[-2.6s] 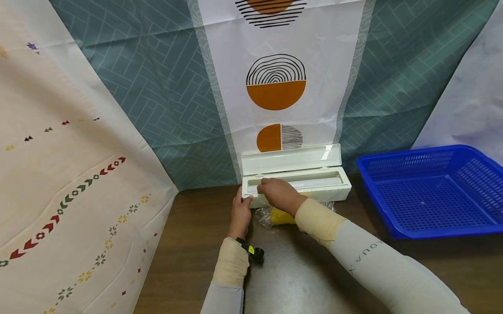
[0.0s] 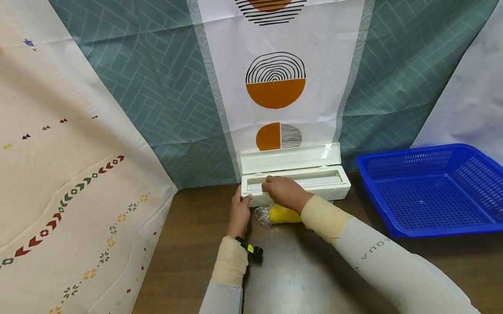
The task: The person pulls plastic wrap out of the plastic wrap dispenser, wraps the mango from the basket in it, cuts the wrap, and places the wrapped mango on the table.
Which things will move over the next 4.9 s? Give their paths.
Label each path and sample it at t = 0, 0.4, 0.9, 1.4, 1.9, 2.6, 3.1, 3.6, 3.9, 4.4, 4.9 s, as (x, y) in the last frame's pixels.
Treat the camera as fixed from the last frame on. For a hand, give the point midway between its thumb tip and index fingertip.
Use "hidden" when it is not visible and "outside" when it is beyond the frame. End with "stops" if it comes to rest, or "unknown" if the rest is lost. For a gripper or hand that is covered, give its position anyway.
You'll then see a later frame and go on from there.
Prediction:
right hand: (263, 192) (264, 191) (267, 191) (268, 192) (270, 191) (272, 191) (273, 191) (275, 190) (276, 190) stops

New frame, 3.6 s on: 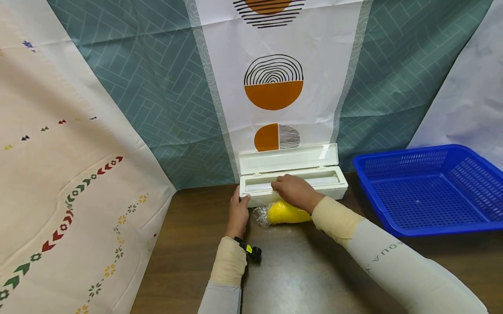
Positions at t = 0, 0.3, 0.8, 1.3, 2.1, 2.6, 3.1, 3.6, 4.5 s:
right hand: (273, 191) (274, 190) (276, 191) (278, 191) (280, 190) (282, 190) (284, 190) (286, 190) (288, 190)

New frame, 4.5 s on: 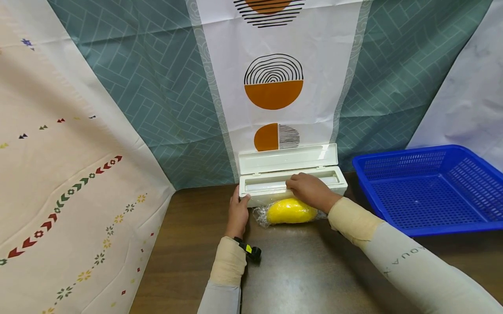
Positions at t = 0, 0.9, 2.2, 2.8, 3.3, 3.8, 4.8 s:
right hand: (288, 190) (291, 190) (295, 190) (298, 188) (300, 188) (303, 188) (307, 188)

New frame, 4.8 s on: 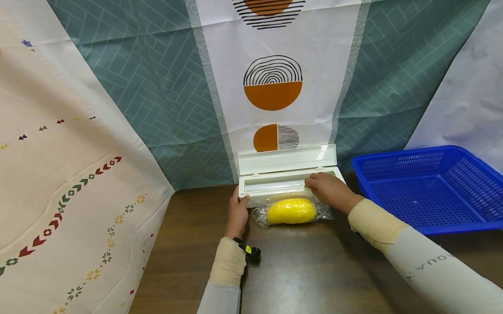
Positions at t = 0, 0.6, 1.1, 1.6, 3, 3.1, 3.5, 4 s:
right hand: (306, 189) (308, 188) (310, 188) (313, 188) (317, 187) (317, 187) (319, 186) (321, 187)

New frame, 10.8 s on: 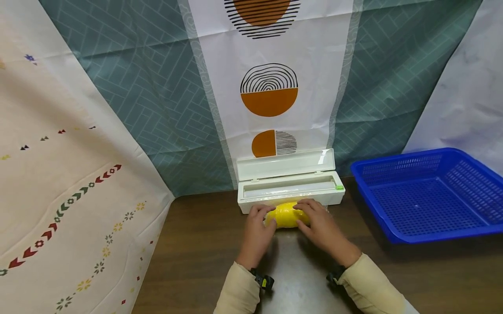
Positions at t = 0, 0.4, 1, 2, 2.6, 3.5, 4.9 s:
yellow mango in plastic wrap: (288, 215) (288, 214) (290, 214) (290, 212) (291, 213) (295, 222) (299, 236)
left hand: (273, 214) (279, 217) (281, 218) (281, 217) (282, 217) (285, 223) (296, 238)
right hand: (293, 216) (293, 217) (295, 217) (296, 213) (295, 214) (298, 221) (296, 225)

